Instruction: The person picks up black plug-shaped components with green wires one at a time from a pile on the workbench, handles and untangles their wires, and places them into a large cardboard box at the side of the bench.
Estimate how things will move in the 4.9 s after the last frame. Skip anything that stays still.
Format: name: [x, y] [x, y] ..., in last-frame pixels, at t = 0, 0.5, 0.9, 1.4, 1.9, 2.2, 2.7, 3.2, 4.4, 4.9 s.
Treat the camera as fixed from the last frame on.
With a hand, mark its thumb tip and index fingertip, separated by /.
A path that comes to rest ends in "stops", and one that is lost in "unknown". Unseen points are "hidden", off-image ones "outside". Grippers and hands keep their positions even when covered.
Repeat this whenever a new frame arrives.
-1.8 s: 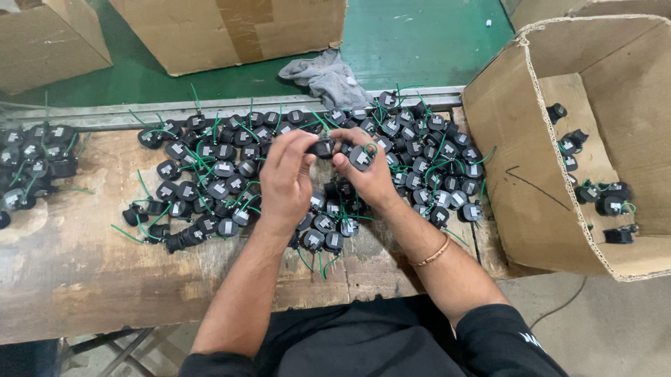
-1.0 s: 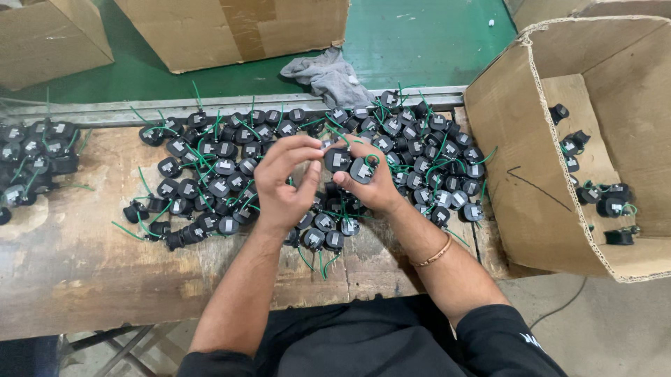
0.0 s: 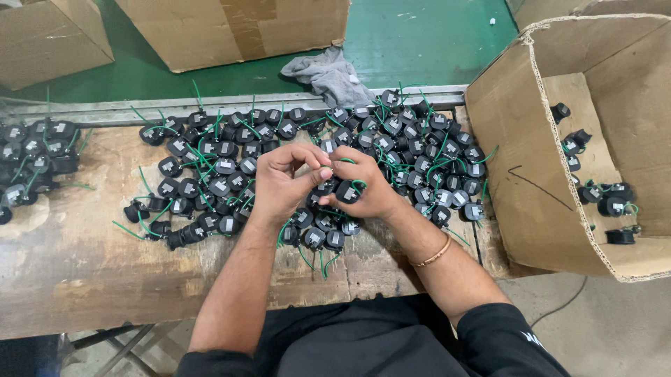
bunch of black components with green wires: [344, 190] [350, 186] [349, 186] [350, 181] [378, 132] [374, 134] [368, 137] [359, 147] [351, 158] [360, 143]
black component with green wire: hidden hidden hidden hidden hidden [322, 145] [307, 142] [339, 157] [330, 164] [346, 147]
left hand: [330, 174]/[317, 169] [322, 171]/[323, 161] [317, 175]/[324, 171] [318, 170]/[322, 165] [319, 164]/[324, 133] [323, 175]/[335, 139] [318, 154]/[301, 144] [332, 166]/[315, 148] [323, 157]/[326, 143] [271, 132]/[262, 116]
right hand: [321, 202]/[332, 176] [325, 207]/[335, 170] [324, 193]/[337, 171] [325, 184]/[337, 164] [381, 132]/[373, 115] [377, 134]/[368, 112] [364, 145]/[363, 112] [347, 164]/[343, 134] [325, 184]/[337, 142] [357, 149]/[356, 122]

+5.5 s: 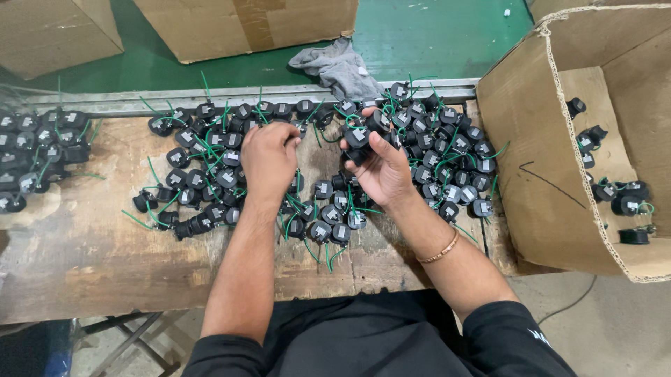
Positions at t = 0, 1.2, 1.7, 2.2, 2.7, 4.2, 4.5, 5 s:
bunch of black components with green wires: [368, 134] [364, 142] [370, 136] [438, 124] [639, 146] hidden hidden hidden
black component with green wire: [294, 130] [335, 155] [337, 149] [414, 142] [626, 159] hidden hidden hidden
black component with green wire: hidden hidden [147, 62] [147, 62] [147, 62] [145, 45] [143, 58] [133, 78]
left hand: [296, 139]/[295, 132] [328, 154]/[319, 147] [324, 144]/[308, 135] [319, 141]/[309, 130] [320, 137]/[311, 127] [186, 52]/[137, 4] [175, 65]/[143, 40] [156, 95]/[135, 76]
right hand: [376, 135]/[369, 113] [338, 167]/[353, 122] [353, 158]/[367, 116] [439, 132]/[449, 94] [603, 156]/[644, 141] [346, 261]/[349, 251] [343, 261]/[348, 254] [337, 262]/[348, 257]

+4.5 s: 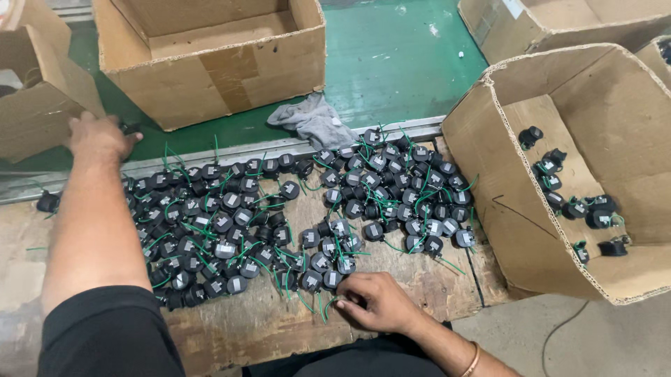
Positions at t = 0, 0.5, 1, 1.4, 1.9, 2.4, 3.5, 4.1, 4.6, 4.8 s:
black component with green wire: [128, 129] [119, 148] [202, 193] hidden hidden hidden hidden hidden hidden hidden
black component with green wire: hidden hidden hidden hidden [321, 156] [329, 178] [360, 212] [382, 197] [366, 214] [369, 215]
black component with green wire: hidden hidden hidden hidden hidden hidden hidden [317, 184] [347, 214] [352, 215]
left hand: [160, 130]/[128, 111] [143, 159]/[120, 143] [201, 209]/[196, 188] [267, 197]/[254, 170] [315, 171]/[320, 156] [312, 176]/[314, 169] [345, 203]/[355, 173] [316, 173]/[315, 166] [344, 196]/[348, 191] [346, 209]/[350, 200]
right hand: [340, 303]/[344, 295] [334, 305]/[344, 298] [336, 308]/[345, 301] [338, 305]/[343, 298] [342, 304]/[342, 297] [345, 213]/[346, 172] [348, 216]/[346, 203] [361, 200]/[368, 178] [347, 230]/[345, 204] [356, 225]/[354, 202]

